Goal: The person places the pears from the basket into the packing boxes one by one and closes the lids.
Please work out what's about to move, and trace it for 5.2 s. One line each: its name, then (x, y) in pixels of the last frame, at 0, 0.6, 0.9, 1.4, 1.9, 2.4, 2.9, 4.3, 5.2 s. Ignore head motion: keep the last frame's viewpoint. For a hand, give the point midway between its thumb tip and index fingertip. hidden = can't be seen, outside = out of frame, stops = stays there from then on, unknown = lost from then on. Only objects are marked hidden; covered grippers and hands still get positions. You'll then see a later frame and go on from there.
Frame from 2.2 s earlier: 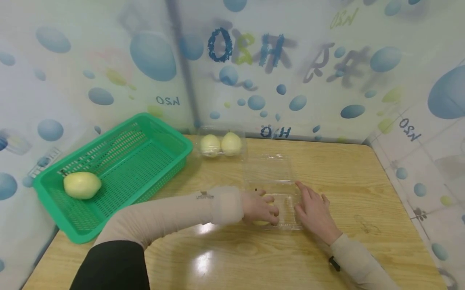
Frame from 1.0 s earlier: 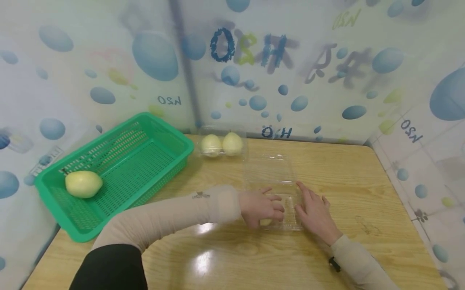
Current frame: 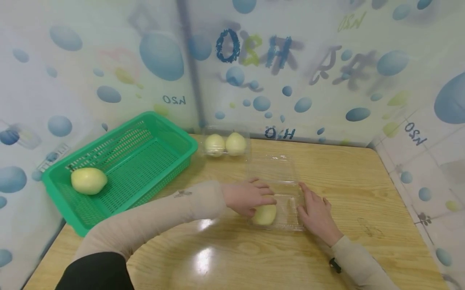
left hand: (261, 207) (246, 201) (234, 196) (212, 187) (188, 172) (154, 164) (130, 163) (112, 167) (100, 174)

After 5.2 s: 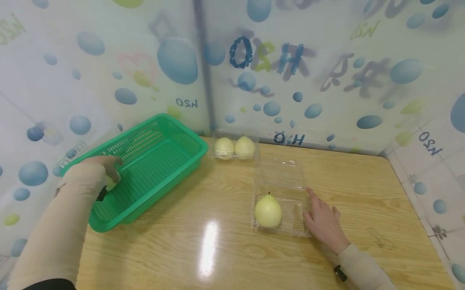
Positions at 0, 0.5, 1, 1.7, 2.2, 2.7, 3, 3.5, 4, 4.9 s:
yellow pear: (110, 180) (114, 179) (116, 179) (138, 166) (144, 158) (149, 157) (164, 159) (197, 167) (235, 184) (281, 204)

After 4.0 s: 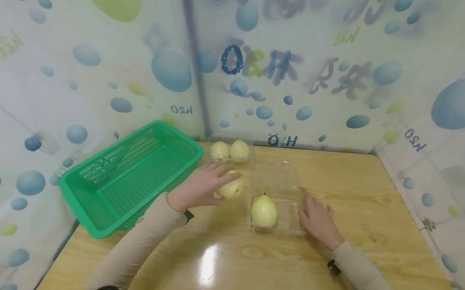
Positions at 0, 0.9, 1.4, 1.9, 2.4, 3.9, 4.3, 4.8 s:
yellow pear: (230, 185) (275, 203) (289, 209) (291, 211) (292, 216) stops
left hand: (228, 187) (274, 208) (287, 215) (290, 219) (290, 225) (262, 193) (247, 180) (246, 177)

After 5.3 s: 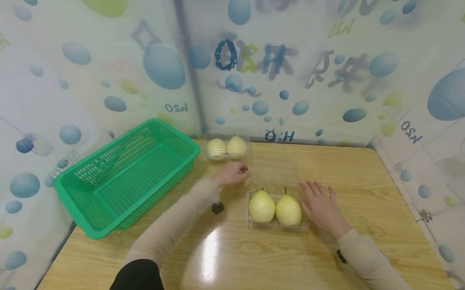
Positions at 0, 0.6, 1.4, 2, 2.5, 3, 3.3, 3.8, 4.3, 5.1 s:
left hand: (246, 172) (247, 171) (247, 167) (246, 167) (246, 168) (245, 168) (243, 172) (242, 165) (253, 153) (254, 166)
right hand: (297, 192) (299, 192) (309, 175) (305, 158) (304, 153) (306, 154) (306, 156) (308, 165) (309, 173) (310, 184)

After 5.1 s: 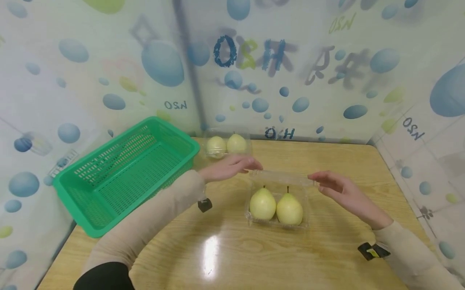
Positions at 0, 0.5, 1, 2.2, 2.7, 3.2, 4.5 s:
left hand: (254, 164) (255, 180) (256, 192) (254, 204) (254, 203) (254, 201) (248, 198)
right hand: (310, 182) (309, 189) (308, 201) (300, 212) (298, 210) (303, 210) (301, 228)

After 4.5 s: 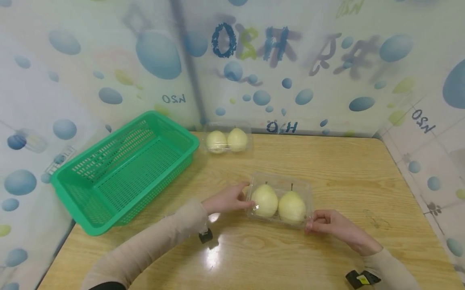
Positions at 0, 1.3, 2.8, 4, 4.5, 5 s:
left hand: (249, 194) (249, 197) (247, 199) (245, 198) (237, 196) (232, 198)
right hand: (304, 225) (304, 227) (308, 207) (309, 206) (305, 202) (283, 205)

